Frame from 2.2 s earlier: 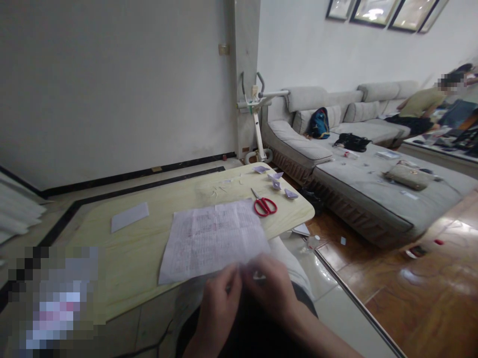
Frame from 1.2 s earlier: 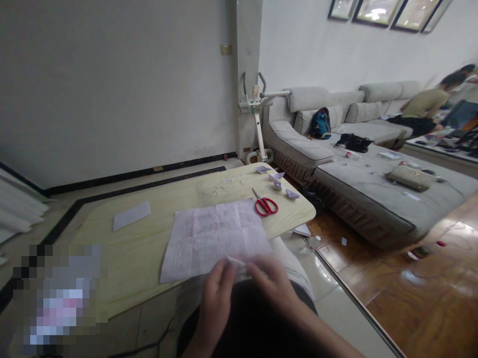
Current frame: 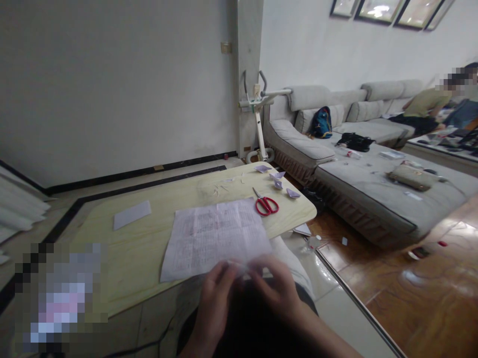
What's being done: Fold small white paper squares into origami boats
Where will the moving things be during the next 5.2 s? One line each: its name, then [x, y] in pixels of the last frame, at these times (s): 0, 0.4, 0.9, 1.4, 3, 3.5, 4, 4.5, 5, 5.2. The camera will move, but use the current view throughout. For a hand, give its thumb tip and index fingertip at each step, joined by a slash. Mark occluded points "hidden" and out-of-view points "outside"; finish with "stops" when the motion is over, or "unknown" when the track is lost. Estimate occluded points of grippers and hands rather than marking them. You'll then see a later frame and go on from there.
small folded white paper: [243, 270] [246, 277] [249, 280] [247, 282] hidden [218, 265] [219, 256] [233, 257] [238, 258] [240, 259]
left hand: [238, 263]/[240, 266] [245, 270]/[247, 272] [247, 274]/[252, 272] [243, 271]/[249, 272] unknown
right hand: [252, 272]/[249, 274] [253, 269]/[252, 274] [251, 272]/[251, 277] [251, 272]/[249, 277] [191, 324]/[190, 313] unknown

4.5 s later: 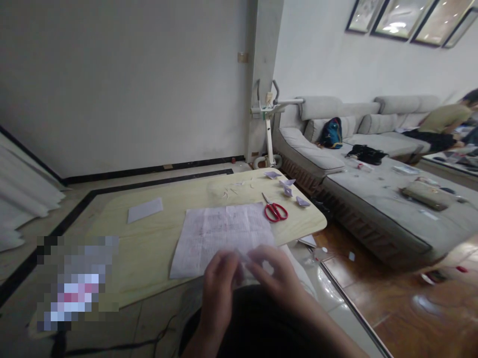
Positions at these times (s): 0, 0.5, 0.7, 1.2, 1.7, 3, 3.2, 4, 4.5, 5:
small folded white paper: [243, 260] [247, 261] [249, 263] [254, 266] [254, 269] [257, 276] [256, 275] [254, 292] [257, 279] [255, 278]
left hand: [238, 252]/[238, 262] [247, 259]/[249, 279] [247, 260]/[251, 279] [254, 265]/[259, 276] [255, 268]/[259, 283] [258, 277]/[255, 302] [259, 278]/[255, 302] [259, 297]/[258, 294] [256, 280]/[254, 308] [254, 282]/[251, 307]
right hand: [247, 263]/[249, 268] [253, 260]/[250, 263] [253, 259]/[251, 263] [254, 261]/[256, 268] [257, 265]/[258, 274] [260, 273]/[267, 289] [260, 269]/[266, 289] [260, 279]/[264, 298] [260, 273]/[259, 298] [263, 269]/[266, 292]

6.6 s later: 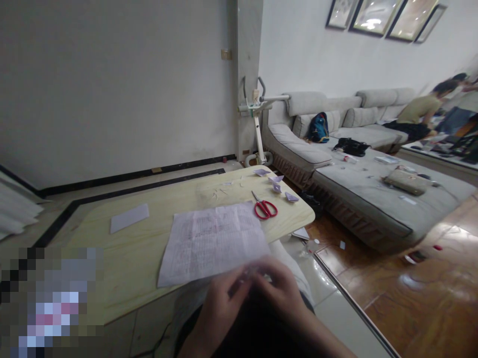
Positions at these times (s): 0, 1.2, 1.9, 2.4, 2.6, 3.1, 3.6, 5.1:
left hand: [250, 278]/[255, 267] [241, 272]/[246, 269] [248, 275]/[249, 268] [243, 275]/[248, 278] [247, 277]/[250, 291] [245, 278]/[245, 300] [254, 285]/[251, 309] [237, 267]/[243, 265]
right hand: [254, 274]/[248, 272] [254, 280]/[246, 278] [252, 270]/[254, 278] [253, 272]/[255, 282] [252, 273]/[255, 283] [247, 272]/[248, 296] [250, 275]/[250, 294] [257, 267]/[258, 276]

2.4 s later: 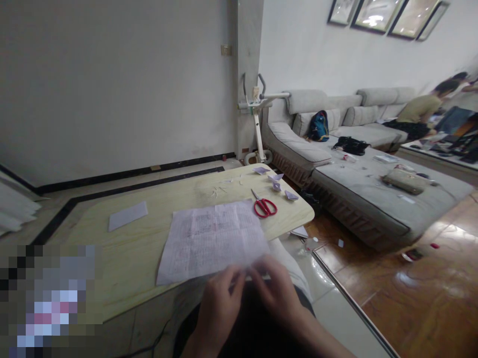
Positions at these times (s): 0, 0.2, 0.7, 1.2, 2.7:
left hand: [243, 273]/[247, 275] [246, 275]/[249, 288] [244, 276]/[244, 298] [253, 283]/[250, 306] [236, 265]/[242, 263]
right hand: [253, 270]/[254, 280] [251, 271]/[254, 281] [246, 270]/[247, 294] [249, 273]/[250, 292] [257, 265]/[257, 274]

